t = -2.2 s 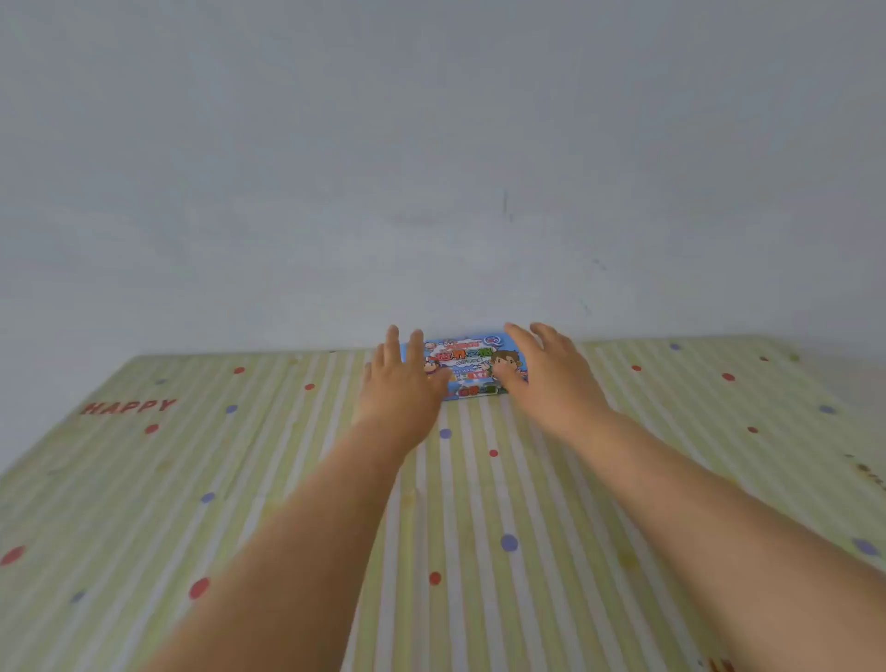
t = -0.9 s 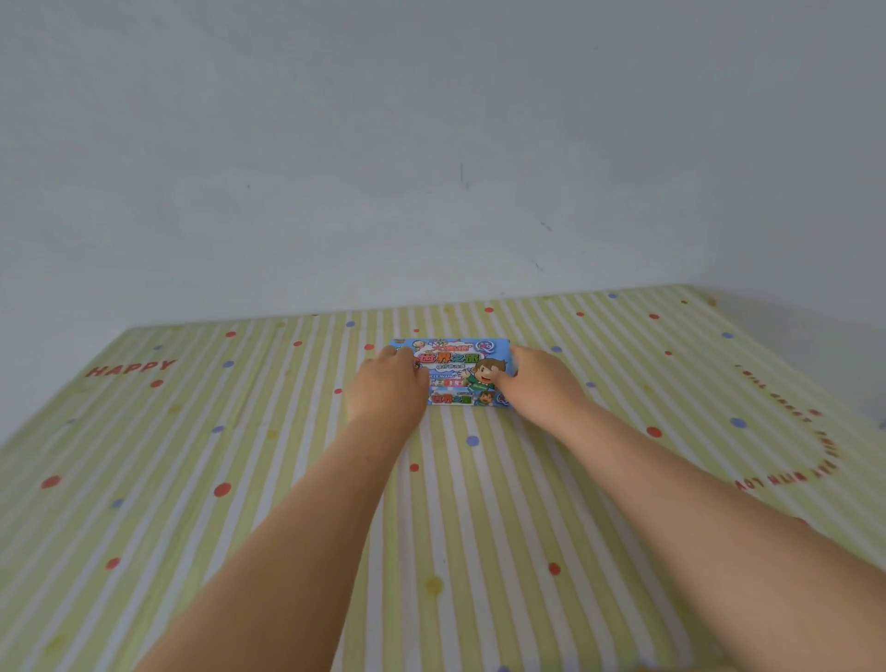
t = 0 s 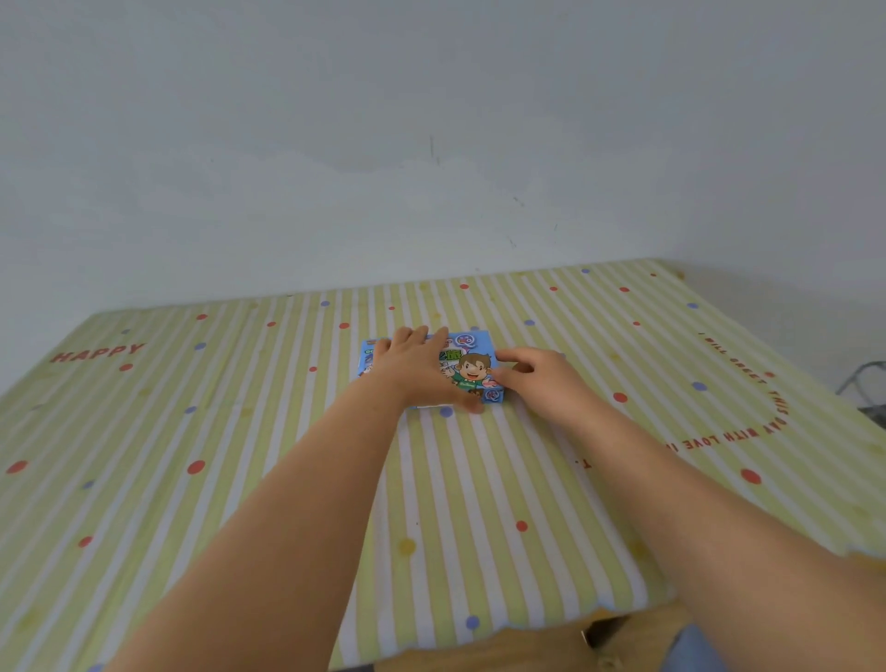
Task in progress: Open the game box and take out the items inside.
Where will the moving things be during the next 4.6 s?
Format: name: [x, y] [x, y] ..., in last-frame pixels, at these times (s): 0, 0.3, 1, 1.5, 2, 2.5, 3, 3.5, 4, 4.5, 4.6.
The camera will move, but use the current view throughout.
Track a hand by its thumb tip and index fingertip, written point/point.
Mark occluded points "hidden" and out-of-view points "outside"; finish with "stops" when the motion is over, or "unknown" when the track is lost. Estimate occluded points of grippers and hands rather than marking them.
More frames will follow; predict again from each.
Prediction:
blue cartoon game box: [432, 369] [428, 374] [430, 340] [431, 326] [427, 328] [426, 341] [430, 337] [409, 339] [410, 355] [421, 352] [422, 351]
foldable paper game board: hidden hidden hidden hidden hidden hidden hidden [497, 352] [494, 375] stops
large clear bag of cards and pieces: hidden hidden hidden hidden hidden hidden hidden [521, 383] [518, 406] stops
left hand: [480, 404]/[445, 324] [485, 409]/[437, 321] [483, 390]/[447, 285] [467, 382]/[469, 269] [461, 380]/[466, 269] [457, 394]/[475, 286] [459, 391]/[491, 289] [434, 390]/[463, 288] [443, 400]/[469, 320] [445, 403]/[471, 340] [445, 404]/[470, 341]
right hand: [493, 369]/[494, 350] [500, 366]/[492, 353] [503, 333]/[500, 319] [523, 332]/[511, 308] [515, 316]/[499, 305] [493, 347]/[487, 346] [499, 354]/[495, 355] [527, 354]/[532, 369] [525, 360]/[530, 320] [466, 418]/[495, 361] [471, 415]/[499, 357]

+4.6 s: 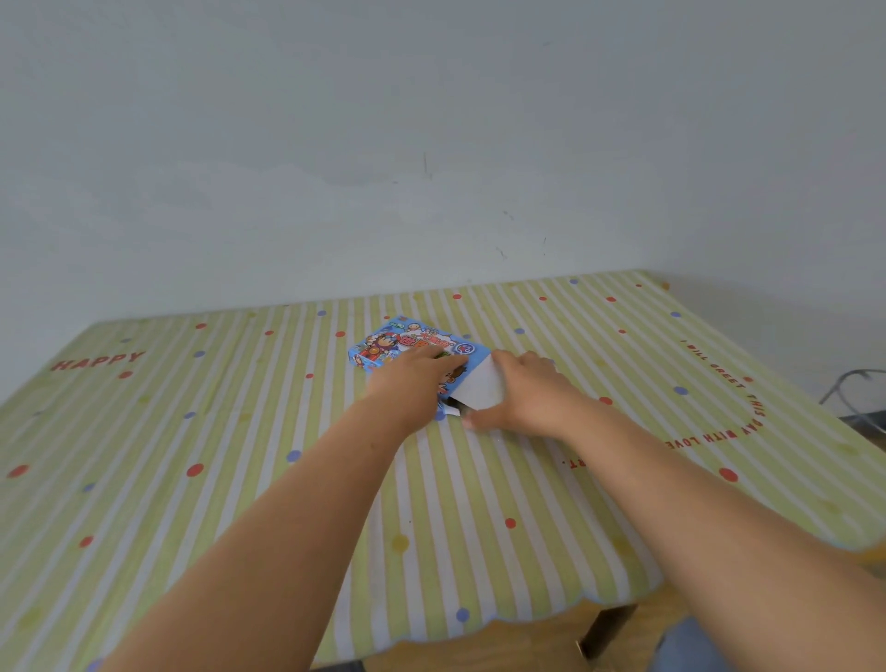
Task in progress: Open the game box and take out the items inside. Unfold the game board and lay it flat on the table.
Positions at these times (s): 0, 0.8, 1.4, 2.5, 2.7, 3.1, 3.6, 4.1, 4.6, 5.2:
blue cartoon game box: [415, 358] [420, 356] [428, 349] [423, 311] [441, 275] [525, 258] [618, 267] [635, 285] [632, 302] [632, 302]
foldable paper game board: [480, 385] [503, 387] [525, 411] [541, 419] stops
large clear bag of cards and pieces: [507, 415] [506, 420] [527, 440] [565, 454] stops
left hand: [437, 409]/[462, 348] [422, 390]/[440, 345] [408, 372]/[437, 347] [413, 343]/[399, 325] [424, 309]/[412, 291] [503, 287]/[500, 270] [602, 296]/[595, 289] [608, 303]/[590, 276] [558, 300]/[570, 282] [489, 409]/[475, 369]
right hand: [462, 419]/[490, 363] [493, 443]/[523, 367] [512, 472]/[517, 381] [483, 335]/[486, 348] [495, 313]/[493, 318] [569, 291]/[572, 296] [653, 303]/[657, 309] [671, 308]/[682, 297] [631, 302]/[624, 281] [551, 384]/[541, 361]

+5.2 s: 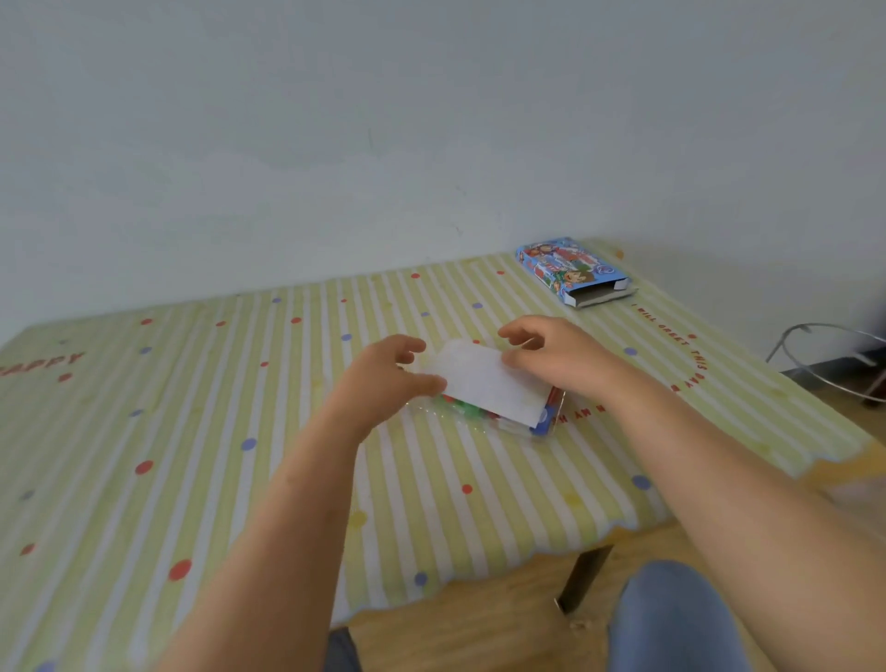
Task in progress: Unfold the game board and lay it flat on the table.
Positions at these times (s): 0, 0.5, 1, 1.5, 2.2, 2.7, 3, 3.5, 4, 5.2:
foldable paper game board: [485, 381] [487, 380] [519, 360] [587, 328] [595, 329] [563, 281] [508, 251] [394, 309] [360, 337] [351, 360]
large clear bag of cards and pieces: [485, 414] [487, 416] [522, 396] [596, 360] [599, 344] stops
left hand: [443, 380]/[428, 343] [443, 412]/[429, 348] [479, 395]/[459, 354] [563, 363]/[533, 343] [569, 340]/[545, 324] [511, 299]/[505, 291] [450, 285]/[445, 270] [330, 327]/[342, 334] [317, 364]/[317, 358] [307, 347]/[308, 352]
right hand: [504, 352]/[495, 331] [516, 368]/[540, 344] [544, 337]/[564, 313] [618, 304]/[633, 280] [637, 318]/[646, 335] [618, 265]/[620, 255] [565, 258]/[554, 239] [448, 307]/[444, 300] [385, 377]/[385, 352] [385, 366]/[391, 377]

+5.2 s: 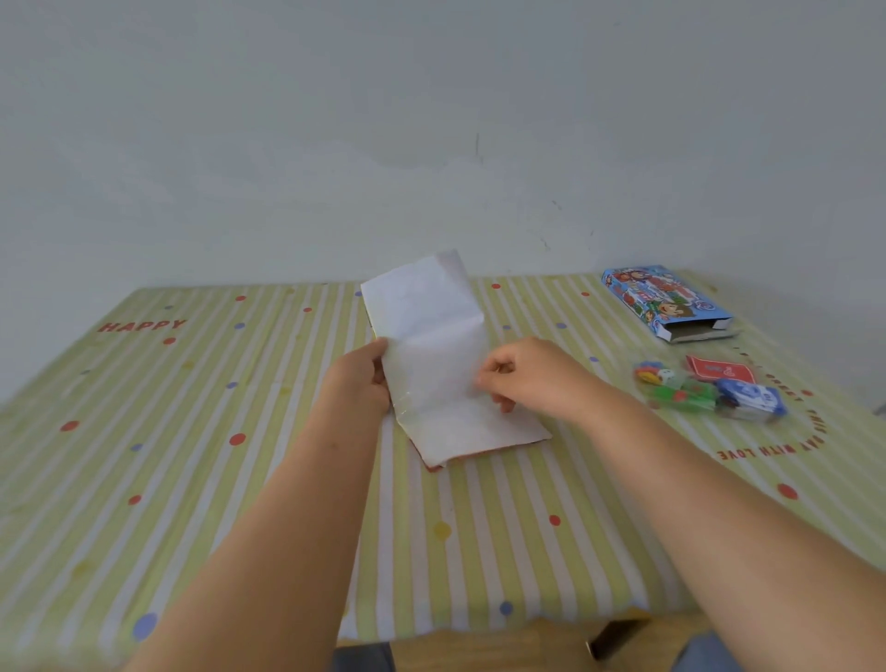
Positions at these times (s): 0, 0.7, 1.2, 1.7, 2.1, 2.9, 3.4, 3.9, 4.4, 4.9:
foldable paper game board: [439, 366] [471, 312] [468, 280] [472, 295] [467, 351] [460, 386] [463, 385] [479, 373] [469, 365] [469, 367]
left hand: [395, 346]/[397, 351] [457, 288]/[468, 292] [438, 304]/[442, 298] [367, 277]/[371, 272] [364, 303]/[329, 282] [436, 383]/[451, 351] [435, 387]/[453, 356] [460, 374]/[447, 353] [414, 384]/[443, 353] [441, 365]/[444, 363]
right hand: [476, 377]/[479, 389] [446, 348]/[479, 300] [529, 318]/[512, 320] [609, 249]/[589, 241] [580, 290]/[565, 277] [461, 382]/[489, 355] [465, 402]/[482, 368] [535, 321]/[535, 298] [629, 336]/[616, 312] [582, 376]/[573, 364]

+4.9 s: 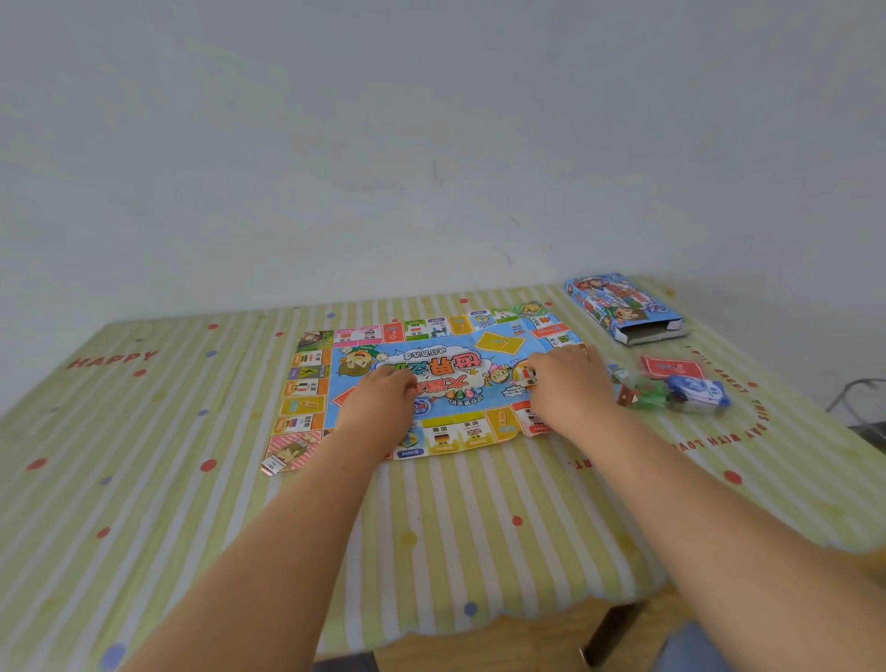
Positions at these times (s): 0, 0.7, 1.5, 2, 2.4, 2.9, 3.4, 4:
foldable paper game board: [436, 380] [414, 383] [415, 403] [424, 399] [415, 384] [402, 376] [388, 361] [386, 351]
left hand: [408, 379]/[413, 378] [387, 397]/[404, 388] [382, 400]/[416, 381] [394, 393]/[413, 383] [400, 384]/[398, 384] [404, 384]/[394, 367] [393, 369]/[382, 351] [390, 356]/[381, 341]
right hand: [543, 382]/[535, 371] [442, 399]/[463, 392] [446, 426]/[448, 391] [456, 410]/[459, 393] [446, 404]/[465, 385] [448, 391]/[454, 365] [437, 374]/[442, 349] [434, 361]/[438, 338]

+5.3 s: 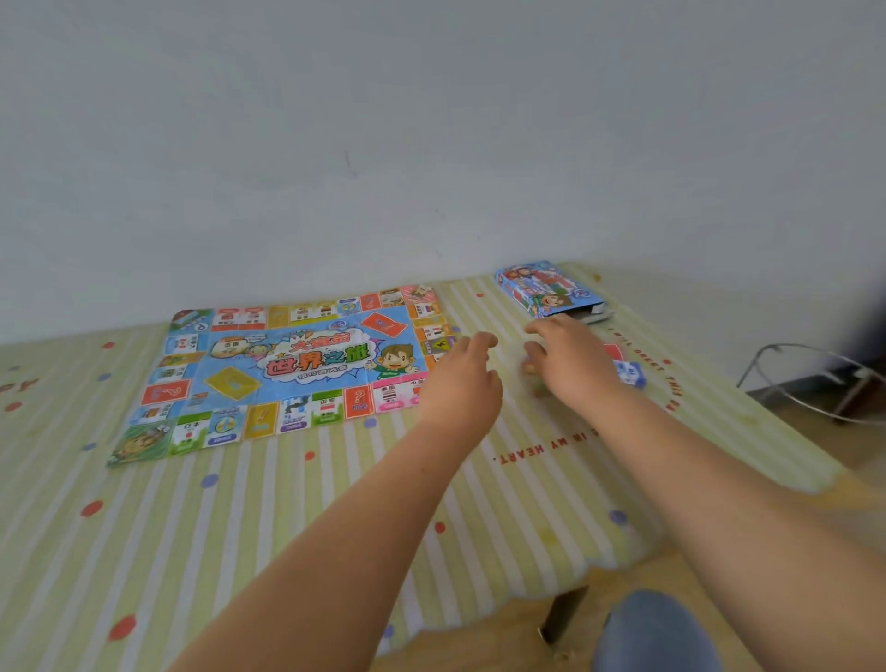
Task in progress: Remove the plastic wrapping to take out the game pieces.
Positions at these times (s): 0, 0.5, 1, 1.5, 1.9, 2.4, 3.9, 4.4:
large clear bag of cards and pieces: [615, 367] [557, 370] [563, 384] [549, 385] [541, 390] stops
small clear bag of colorful pawns: [535, 361] [535, 361] [535, 361] [535, 361] [530, 359] [530, 354] [349, 343] [352, 346]
left hand: [487, 367]/[493, 337] [514, 379]/[525, 376] [502, 370]/[517, 359] [493, 372]/[502, 349] [461, 368]/[472, 352] [429, 369]/[446, 356] [334, 337]/[330, 327] [333, 341]/[337, 325]
right hand: [530, 338]/[528, 323] [561, 343]/[552, 349] [560, 347]/[577, 356] [551, 340]/[559, 332] [530, 354]/[545, 368] [542, 338]/[531, 344] [369, 316]/[363, 313] [367, 327]/[362, 337]

